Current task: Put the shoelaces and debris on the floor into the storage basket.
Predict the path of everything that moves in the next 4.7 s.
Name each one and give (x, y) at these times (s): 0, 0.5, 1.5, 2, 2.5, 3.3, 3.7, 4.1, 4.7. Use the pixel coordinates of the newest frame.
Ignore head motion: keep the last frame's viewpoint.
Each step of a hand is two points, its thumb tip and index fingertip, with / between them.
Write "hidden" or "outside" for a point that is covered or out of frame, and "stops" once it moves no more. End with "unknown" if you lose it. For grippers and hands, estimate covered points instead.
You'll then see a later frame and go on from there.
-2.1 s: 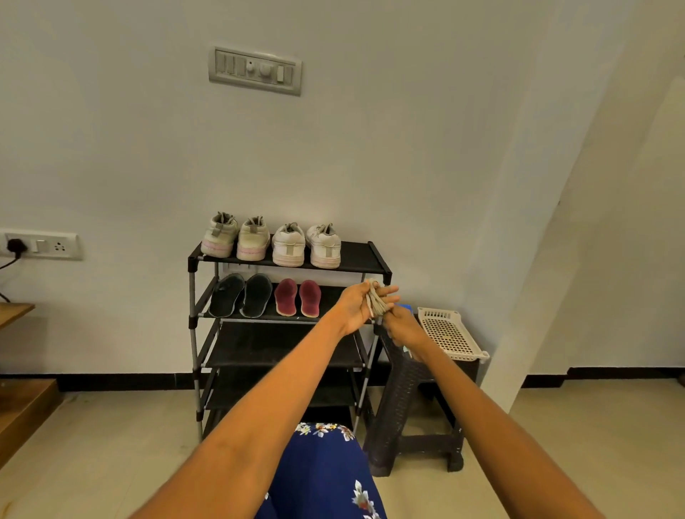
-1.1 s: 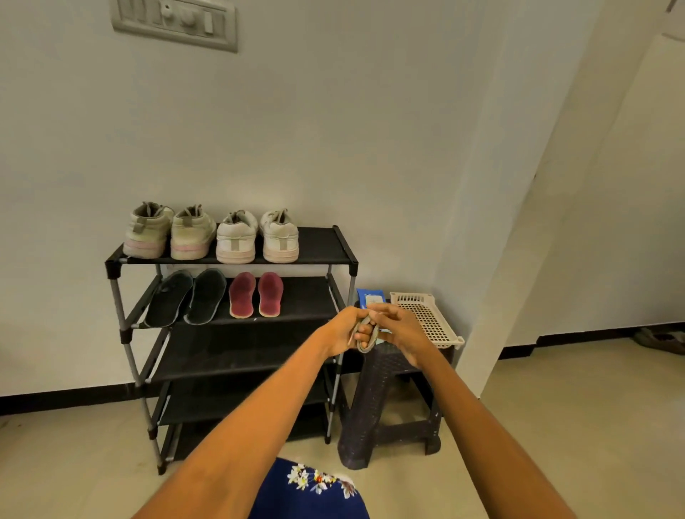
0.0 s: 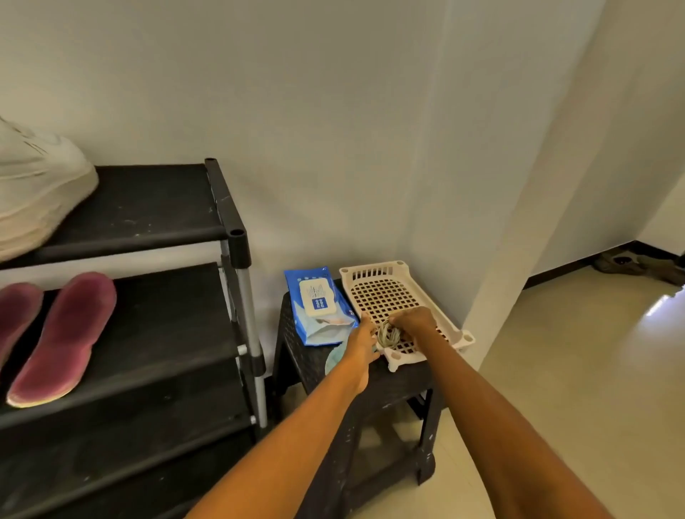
left hand: (368, 316)/(378, 324) (373, 338)/(378, 337) outside unknown
right hand: (389, 320)/(394, 323) (418, 307)/(408, 315) outside outside outside unknown

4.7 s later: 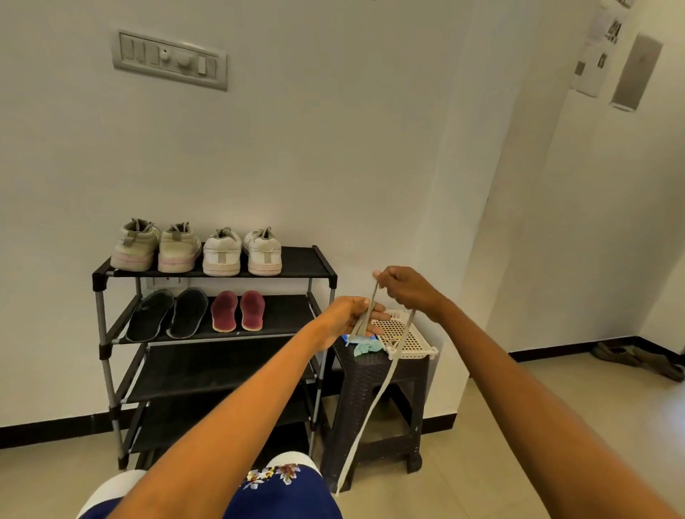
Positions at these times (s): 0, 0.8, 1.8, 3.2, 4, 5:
beige shoelace: (369, 314) (368, 319) (366, 330) (359, 298) (395, 319) (410, 315)
left hand: (365, 304)/(384, 311) (367, 307)/(383, 312) (371, 317)/(388, 330) (350, 297)/(356, 297) (389, 316)/(397, 314) (391, 326)/(397, 335)
right hand: (374, 271)/(378, 289) (367, 274)/(372, 290) (374, 303)/(374, 307) (369, 304)/(367, 306) (403, 327)/(405, 326) (413, 322)/(410, 321)

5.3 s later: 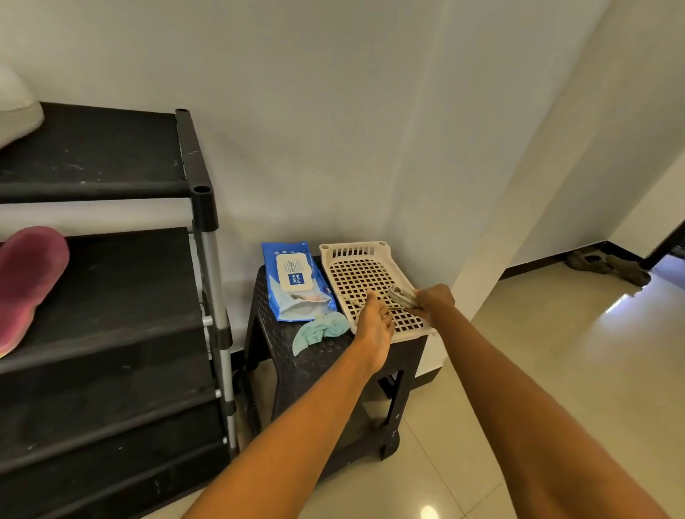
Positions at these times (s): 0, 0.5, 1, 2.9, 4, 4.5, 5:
beige shoelace: (404, 297) (397, 312) stops
small white rectangular piece: hidden hidden outside outside (361, 304) (359, 259) hidden
round pink cap: hidden hidden hidden outside (398, 319) (380, 275) (366, 283)
left hand: (376, 292)/(384, 304) (377, 288)/(388, 299) (311, 402)/(328, 404) outside (361, 315)/(366, 315) (354, 261)/(347, 268) (346, 275)/(335, 264)
right hand: (412, 298)/(415, 300) (407, 291)/(407, 292) (323, 396)/(311, 405) outside (380, 315)/(391, 316) (379, 277)/(375, 265) (366, 281)/(362, 273)

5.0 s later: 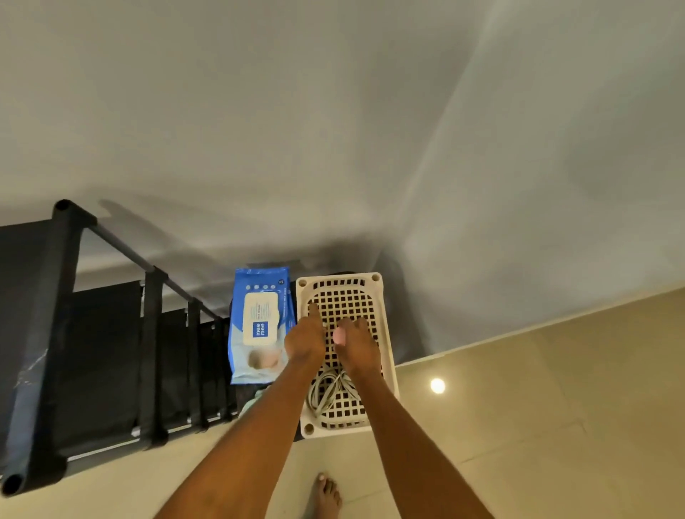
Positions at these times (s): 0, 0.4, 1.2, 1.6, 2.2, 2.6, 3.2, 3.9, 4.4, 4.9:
round pink cap: outside outside outside outside outside outside outside outside (294, 409) (336, 337)
small round clear-rimmed jar: hidden hidden outside outside outside outside outside outside (351, 393) (367, 334)
left hand: (318, 326)/(312, 303) (323, 348)/(327, 315) (279, 374)/(276, 353) outside outside outside outside outside (301, 425)/(284, 384) (335, 348)/(328, 322)
right hand: (337, 338)/(339, 321) (345, 338)/(344, 320) (286, 380)/(288, 357) outside outside outside outside outside (335, 412)/(351, 377) (363, 341)/(370, 320)

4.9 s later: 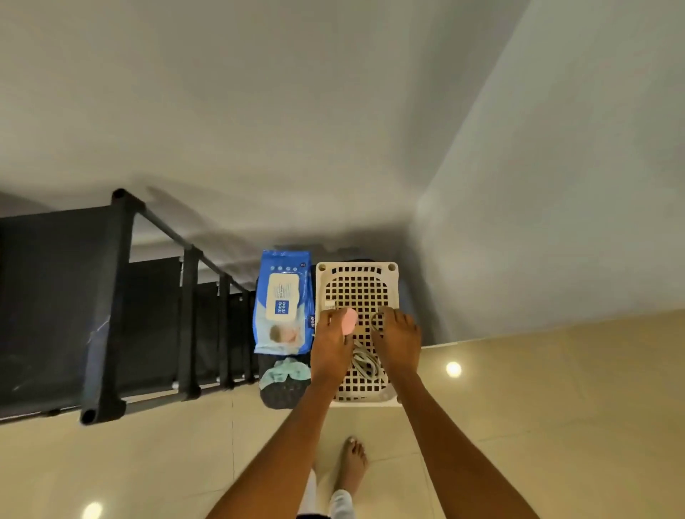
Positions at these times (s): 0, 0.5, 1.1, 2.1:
round pink cap: (349, 321) (354, 310) (350, 292) (343, 279)
small round clear-rimmed jar: (379, 320) (380, 316) hidden (373, 301)
left hand: (347, 331)/(342, 307) (356, 318)/(353, 295) (344, 300)/(337, 277) (348, 304)/(343, 282)
right hand: (374, 327)/(382, 308) (371, 309)/(382, 292) (350, 290)/(353, 283) (388, 261)/(386, 259)

